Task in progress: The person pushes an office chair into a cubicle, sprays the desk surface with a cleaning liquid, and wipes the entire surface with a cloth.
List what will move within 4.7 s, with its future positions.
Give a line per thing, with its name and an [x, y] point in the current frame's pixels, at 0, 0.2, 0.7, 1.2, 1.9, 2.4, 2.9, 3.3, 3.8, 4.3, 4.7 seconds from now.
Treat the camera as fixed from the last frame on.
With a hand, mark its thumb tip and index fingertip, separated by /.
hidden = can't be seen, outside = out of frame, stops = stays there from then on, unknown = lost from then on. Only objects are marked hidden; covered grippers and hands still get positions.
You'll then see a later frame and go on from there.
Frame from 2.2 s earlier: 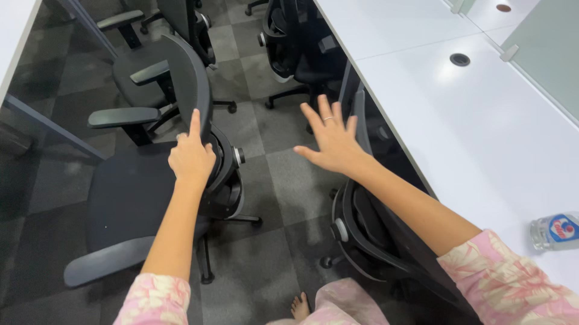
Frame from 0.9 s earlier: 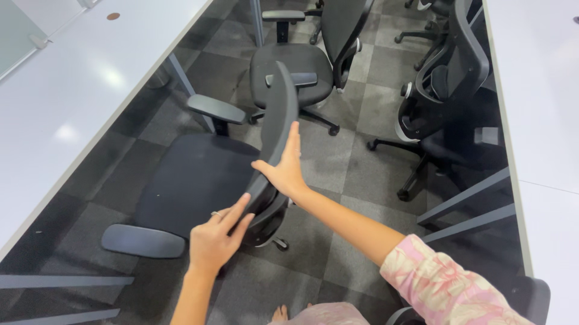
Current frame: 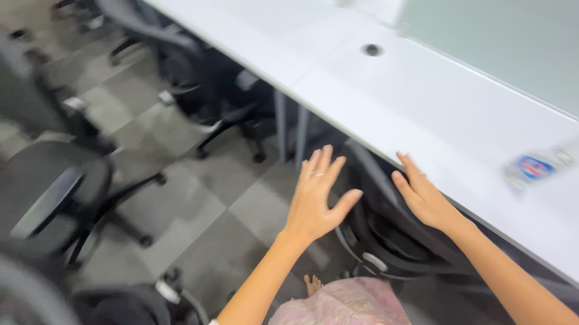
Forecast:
black office chair: [398, 226] [426, 232] [468, 260] [500, 288] [486, 281] [493, 293] [504, 302] [472, 299] [432, 281] [431, 312] outside
left hand: [357, 194]/[340, 161] [405, 225]/[410, 186] [466, 242]/[422, 225] [466, 236]/[428, 228] [419, 241]/[433, 236] [444, 268]/[453, 267] [480, 305]/[488, 306] [422, 288]/[435, 289] [364, 261]/[381, 258] outside outside
right hand: [396, 177]/[396, 159] [427, 218]/[430, 218] [460, 241]/[471, 253] [476, 246]/[483, 264] [492, 292]/[495, 269] [531, 324]/[536, 308] outside outside [427, 324]/[431, 322] outside outside

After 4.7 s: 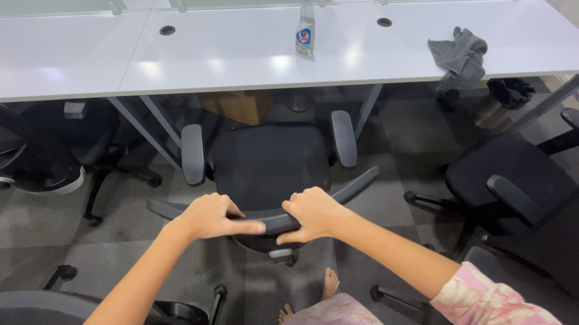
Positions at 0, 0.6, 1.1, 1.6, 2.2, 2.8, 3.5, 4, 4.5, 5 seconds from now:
black office chair: [269, 199] [279, 225] [274, 230] [256, 204] [256, 204] [256, 204] [256, 204] [256, 204] [256, 204] hidden
left hand: [257, 233]/[228, 220] [296, 240]/[270, 243] [288, 240]/[274, 238] [254, 195]/[231, 174] [300, 153]/[275, 141] [322, 105]/[300, 98] [289, 88]/[276, 84] [275, 82]/[267, 87] [272, 67]/[250, 53] [285, 69]/[256, 65]
right hand: [285, 240]/[301, 214] [346, 226]/[344, 221] [339, 245]/[334, 235] [318, 173]/[306, 157] [352, 113]/[337, 102] [370, 70]/[360, 59] [334, 65]/[327, 59] [312, 30]/[306, 26] [294, 1]/outside [298, 11]/[299, 8]

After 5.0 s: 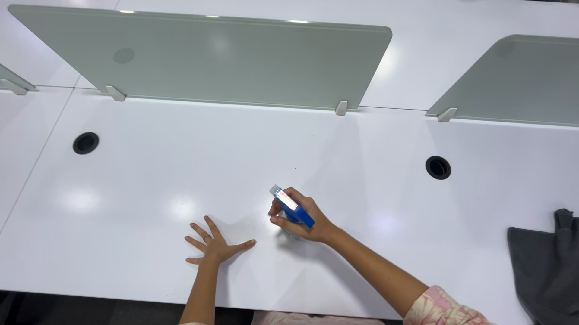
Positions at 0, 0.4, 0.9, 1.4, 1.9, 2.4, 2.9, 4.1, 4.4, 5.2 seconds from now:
clear spray bottle with blue trigger: [292, 212] [288, 206] [286, 211] [345, 220] [412, 248] [394, 244] [401, 252] [369, 221] [377, 278] [338, 249]
left hand: [254, 243]/[205, 220] [252, 241]/[201, 218] [251, 242]/[199, 221] [264, 238]/[239, 221] [277, 198]/[261, 180] [344, 224]/[349, 204] [365, 227]/[373, 212] [223, 220]/[213, 207] [227, 218]/[218, 204] [239, 220]/[230, 201]
right hand: [272, 220]/[276, 207] [270, 212]/[272, 200] [270, 213]/[271, 201] [327, 220]/[329, 212] [403, 226]/[409, 218] [379, 231]/[381, 222] [383, 239]/[385, 230] [351, 207]/[349, 200] [355, 260]/[353, 253] [322, 226]/[324, 220]

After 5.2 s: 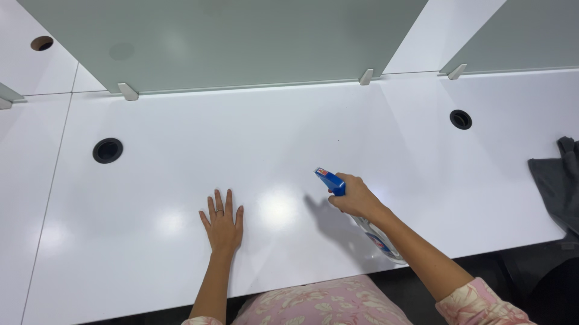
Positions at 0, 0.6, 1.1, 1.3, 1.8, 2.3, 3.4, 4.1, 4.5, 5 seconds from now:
clear spray bottle with blue trigger: [359, 217] [305, 223] [197, 227] [172, 223] [175, 207] [217, 211] stops
dark gray cloth: [558, 185] [558, 185] [558, 185] [558, 185] [558, 185] [558, 185] [494, 193] [448, 189] [444, 187] [406, 167]
left hand: [241, 208]/[228, 191] [335, 232]/[317, 199] [239, 198]/[211, 186] [214, 194]/[183, 186] [200, 193]/[158, 191] [318, 206]/[277, 191] [376, 188]/[366, 186] [240, 152]/[227, 142] [211, 160]/[195, 149] [216, 167]/[202, 157]
right hand: [333, 199]/[333, 194] [279, 205]/[279, 188] [264, 227]/[272, 158] [278, 200]/[290, 148] [307, 190]/[320, 150] [379, 204]/[393, 180] [393, 206]/[390, 188] [345, 209]/[338, 195] [348, 174]/[343, 158] [334, 117]/[342, 106]

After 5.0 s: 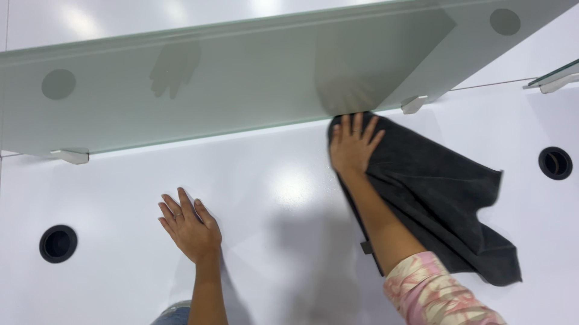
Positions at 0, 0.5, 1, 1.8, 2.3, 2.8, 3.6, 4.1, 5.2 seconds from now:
dark gray cloth: [425, 199] [348, 182] [395, 193] [368, 258] [302, 237] [326, 235] [362, 217] [330, 279] [395, 289]
left hand: [197, 202]/[180, 189] [205, 204]/[189, 191] [191, 203]/[176, 189] [206, 204]/[188, 192] [212, 216]/[196, 202] [199, 204]/[183, 191] [211, 202]/[194, 190] [219, 189]/[201, 178] [249, 236]/[246, 216]
right hand: [336, 126]/[347, 109] [242, 185]/[237, 161] [331, 184]/[329, 157] [280, 277]/[271, 252] [239, 178]/[235, 158] [283, 158]/[285, 134] [332, 151]/[351, 131] [258, 236]/[263, 207] [332, 234]/[345, 207]

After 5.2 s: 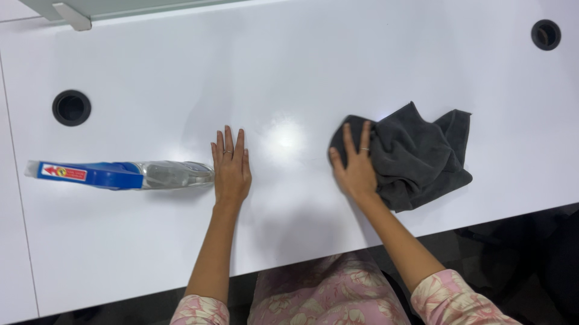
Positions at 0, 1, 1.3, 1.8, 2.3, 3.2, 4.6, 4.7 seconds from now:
clear spray bottle with blue trigger: [140, 175] [140, 175] [140, 175] [140, 175] [140, 175] [140, 175] [86, 200] [74, 197]
dark gray cloth: [407, 156] [361, 201] [402, 189] [375, 196] [333, 147] [369, 194] [373, 212] [373, 212]
left hand: [245, 151]/[241, 129] [223, 153]/[224, 133] [222, 155]/[224, 135] [228, 154]/[229, 134] [229, 159]/[230, 140] [232, 159]/[235, 138] [113, 226]/[80, 228] [112, 223]/[80, 225]
right hand: [331, 149]/[346, 124] [283, 263]/[272, 236] [371, 237]/[367, 209] [298, 243]/[286, 221] [253, 131]/[242, 112] [315, 253]/[304, 230] [157, 202]/[129, 157] [160, 204]/[121, 166]

